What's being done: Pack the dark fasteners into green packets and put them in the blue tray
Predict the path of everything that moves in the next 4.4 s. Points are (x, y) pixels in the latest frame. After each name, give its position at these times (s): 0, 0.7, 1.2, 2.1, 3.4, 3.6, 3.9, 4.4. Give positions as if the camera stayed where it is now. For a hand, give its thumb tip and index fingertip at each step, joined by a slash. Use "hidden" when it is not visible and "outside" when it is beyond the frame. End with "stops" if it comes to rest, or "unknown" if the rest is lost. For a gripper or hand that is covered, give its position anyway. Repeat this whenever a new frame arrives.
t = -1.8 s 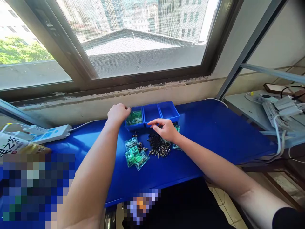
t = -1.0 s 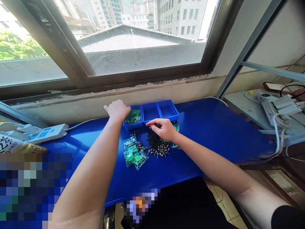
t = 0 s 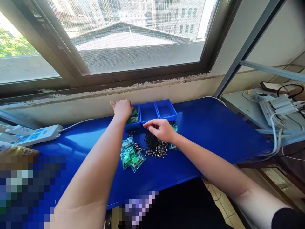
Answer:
green plastic packet: (128, 158) (128, 158) (128, 158) (128, 159) (144, 125) (142, 123) stops
left hand: (132, 107)/(130, 108) (123, 109)/(121, 107) (120, 103)/(119, 104) (119, 121)/(122, 121) (142, 127)/(140, 128) (139, 126)/(137, 127) stops
right hand: (148, 127)/(143, 127) (148, 128)/(143, 128) (143, 147)/(138, 146) (133, 156)/(129, 155) (144, 129)/(144, 121) (146, 125)/(147, 122) (147, 123)/(148, 120) (147, 123)/(148, 122)

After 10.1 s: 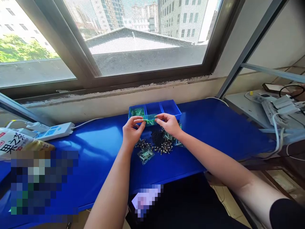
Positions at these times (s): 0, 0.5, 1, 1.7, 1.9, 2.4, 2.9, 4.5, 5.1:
green plastic packet: (150, 120) (149, 120) (150, 120) (150, 123) (149, 122) (148, 118) (149, 120) (128, 112) (135, 115)
left hand: (146, 123)/(143, 118) (144, 122)/(144, 120) (144, 123)/(143, 118) (148, 124)/(147, 122) (147, 124)/(147, 121) (146, 124)/(147, 122) (150, 126)/(144, 117) (126, 108)/(124, 107) (135, 107)/(130, 110)
right hand: (155, 120)/(155, 118) (155, 118)/(153, 118) (155, 121)/(157, 118) (153, 122)/(153, 119) (153, 123)/(153, 120) (157, 124)/(152, 120) (153, 121)/(155, 120) (167, 140)/(182, 144) (156, 131)/(164, 135)

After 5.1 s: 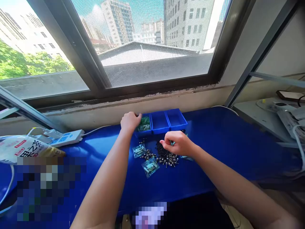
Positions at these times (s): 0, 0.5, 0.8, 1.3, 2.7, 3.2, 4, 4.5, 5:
translucent green packet with pale parts: (150, 167) (150, 167) (150, 168) (147, 164) (155, 133) stops
left hand: (141, 116)/(137, 118) (138, 118)/(137, 117) (130, 121)/(132, 122) (125, 129)/(127, 128) (152, 135)/(151, 136) (151, 133)/(151, 133) (149, 134)/(151, 132) (151, 134)/(149, 134) (152, 134)/(148, 133)
right hand: (162, 142)/(170, 146) (162, 144)/(166, 145) (156, 174)/(151, 164) (152, 164)/(150, 166) (159, 133)/(160, 132) (158, 133)/(159, 133) (160, 132)/(159, 131) (159, 133)/(160, 129) (158, 134)/(160, 129)

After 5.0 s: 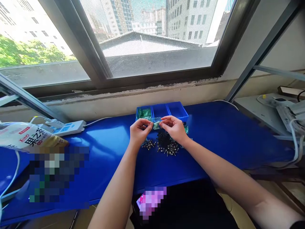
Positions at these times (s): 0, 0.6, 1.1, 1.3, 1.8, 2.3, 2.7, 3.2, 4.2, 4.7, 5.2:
right hand: (159, 125)/(161, 120) (160, 123)/(160, 123) (161, 122)/(160, 123) (160, 124)/(161, 122) (160, 123)/(160, 120) (160, 124)/(160, 122) (160, 123)/(160, 122) (163, 120)/(160, 122) (160, 124)/(160, 123) stops

